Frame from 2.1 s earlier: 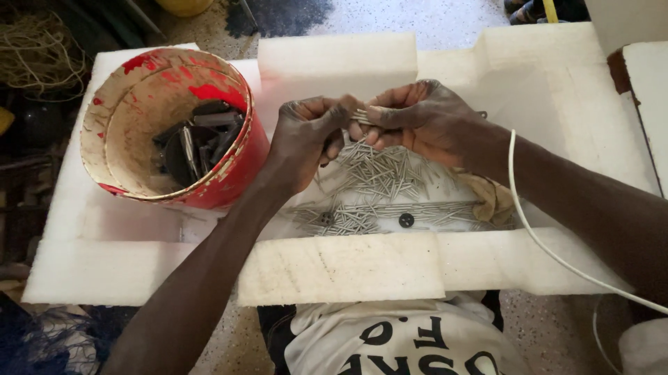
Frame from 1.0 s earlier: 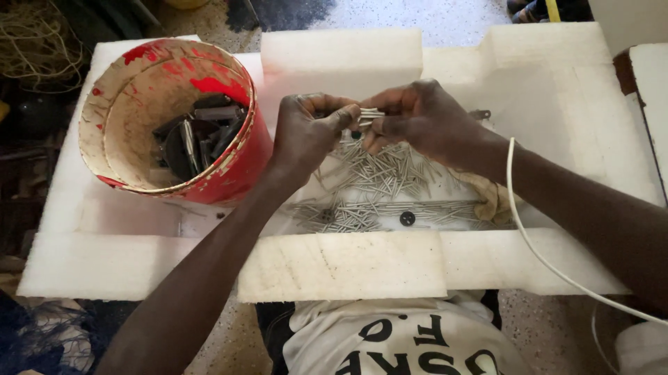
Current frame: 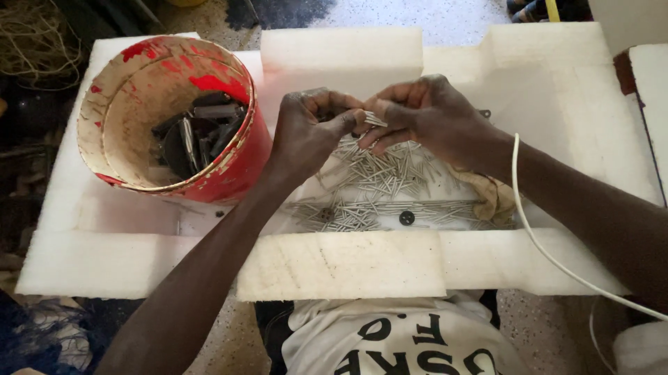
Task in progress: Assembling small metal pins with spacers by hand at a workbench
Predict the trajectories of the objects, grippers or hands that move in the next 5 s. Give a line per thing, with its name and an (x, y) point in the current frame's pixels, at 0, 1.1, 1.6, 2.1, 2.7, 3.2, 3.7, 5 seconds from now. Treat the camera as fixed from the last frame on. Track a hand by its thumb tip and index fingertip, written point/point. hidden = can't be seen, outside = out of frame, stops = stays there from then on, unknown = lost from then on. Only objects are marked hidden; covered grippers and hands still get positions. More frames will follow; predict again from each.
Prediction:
small bunch of metal pins: (374, 119) (369, 120) (360, 118) (359, 118) (358, 125) (354, 138) hidden hidden
short dark tube: hidden (331, 117) (346, 120) (345, 123) (346, 131) (345, 140) (350, 137) hidden
left hand: (364, 114)/(364, 112) (358, 128)/(362, 99) (346, 132)/(363, 81) (360, 134)/(366, 81) (361, 144)/(373, 85) (358, 145)/(365, 82) (357, 143)/(371, 80) (369, 141)/(383, 82)
right hand: (372, 117)/(360, 123) (379, 104)/(375, 97) (370, 118)/(366, 109) (368, 121)/(365, 113) (366, 125)/(361, 121) (360, 142)/(358, 137) (364, 141)/(364, 133) (367, 146)/(369, 143)

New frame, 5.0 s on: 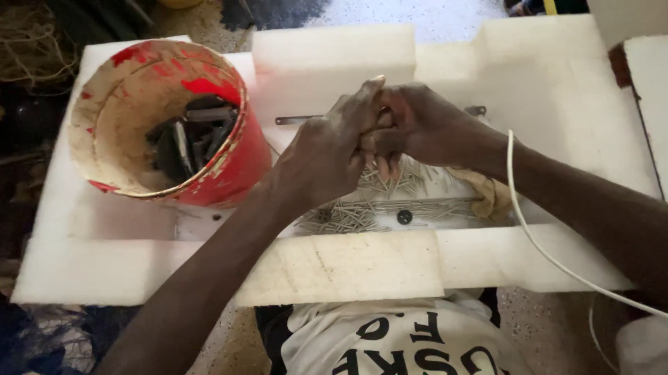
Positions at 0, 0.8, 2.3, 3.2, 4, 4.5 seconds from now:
short dark tube: hidden (325, 120) (336, 113) (348, 128) (328, 110) (329, 110)
left hand: (363, 139)/(375, 78) (351, 122)/(356, 111) (366, 122)/(367, 95) (356, 134)/(367, 92) (348, 123)/(349, 98) (349, 120)/(354, 97)
right hand: (361, 144)/(364, 141) (369, 120)/(360, 118) (359, 101)/(361, 128) (362, 125)/(362, 125) (376, 104)/(374, 112) (377, 102)/(374, 111)

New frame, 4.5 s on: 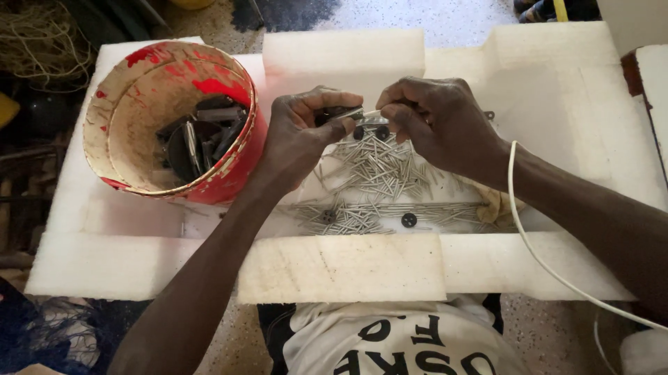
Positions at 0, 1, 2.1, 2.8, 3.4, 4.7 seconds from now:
small bunch of metal pins: (365, 115) (362, 123) (366, 123) (364, 128) (363, 125) (359, 118)
short dark tube: (336, 114) (339, 124) (345, 127) (346, 130) (344, 125) hidden
left hand: (356, 124)/(361, 101) (357, 132)/(371, 112) (353, 127)/(368, 110) (354, 130)/(374, 118) (354, 132)/(367, 112) (357, 124)/(355, 99)
right hand: (384, 106)/(381, 115) (372, 126)/(382, 140) (383, 119)/(383, 126) (379, 131)/(375, 127) (371, 128)/(371, 122) (370, 118)/(360, 122)

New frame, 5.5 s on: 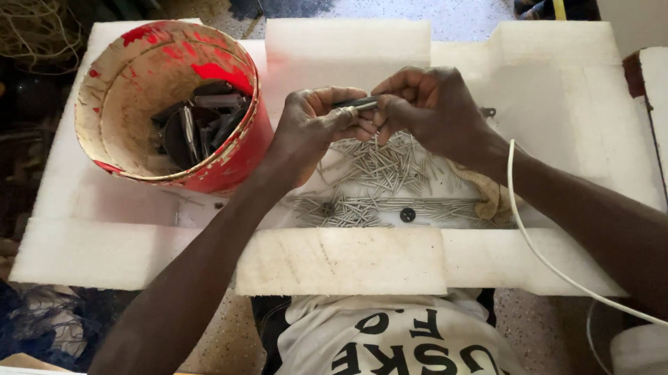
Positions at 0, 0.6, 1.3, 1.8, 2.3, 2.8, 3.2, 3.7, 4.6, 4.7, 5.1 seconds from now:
left hand: (365, 109)/(370, 101) (348, 115)/(364, 104) (350, 102)/(365, 96) (344, 100)/(359, 97) (347, 101)/(360, 102) (353, 106)/(364, 104) (352, 104)/(362, 100) (348, 96)/(367, 88) (350, 105)/(354, 77) stops
right hand: (376, 105)/(374, 104) (366, 113)/(367, 112) (372, 105)/(371, 96) (371, 113)/(368, 97) (369, 107)/(372, 101) (375, 106)/(375, 108) (379, 110)/(377, 102) (384, 103)/(381, 84) (368, 120)/(376, 102) (369, 120)/(377, 102) (359, 125)/(371, 107)

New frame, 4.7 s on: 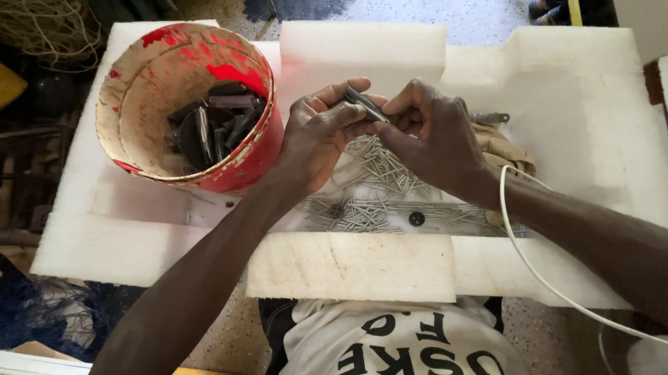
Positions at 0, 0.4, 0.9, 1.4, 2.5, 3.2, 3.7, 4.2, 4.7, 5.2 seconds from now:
short dark tube: (364, 104) (362, 107) (365, 102) (368, 104) (375, 130) (297, 90) (213, 46) hidden hidden hidden
left hand: (364, 111)/(369, 83) (363, 112)/(371, 86) (363, 108)/(366, 84) (374, 111)/(368, 95) (382, 135)/(383, 115) (385, 111)/(390, 110) (215, 42)/(206, 45) (369, 158)/(373, 141) (371, 143)/(377, 137) (341, 126)/(350, 115)
right hand: (382, 126)/(391, 108) (372, 131)/(385, 113) (377, 119)/(381, 101) (389, 113)/(389, 101) (392, 155)/(382, 136) (390, 118)/(390, 112) (412, 140)/(430, 151) (388, 234)/(386, 226) (321, 194)/(318, 189) (356, 141)/(349, 127)

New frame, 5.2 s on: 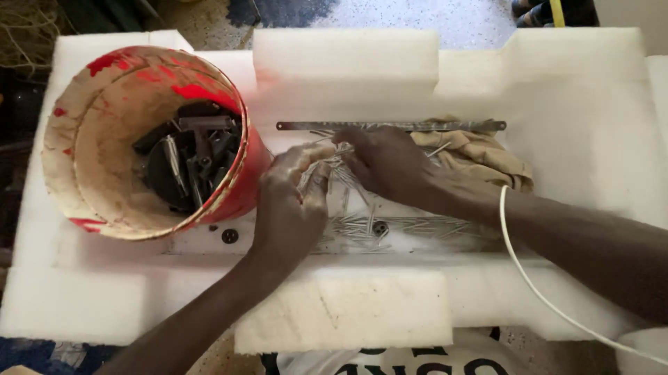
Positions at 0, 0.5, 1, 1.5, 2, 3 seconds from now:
tan cloth rag: (482, 158) (482, 158) (487, 142) (500, 146) (464, 171) (444, 190)
left hand: (325, 165)/(336, 150) (337, 177)/(351, 165) (370, 228)/(361, 201) (364, 231)/(345, 195) (370, 216)/(370, 190) (355, 181)/(364, 169)
right hand: (344, 166)/(334, 149) (378, 194)/(377, 188) (459, 217)/(457, 174) (469, 237)/(475, 164) (396, 205)/(392, 181) (429, 156)/(432, 139)

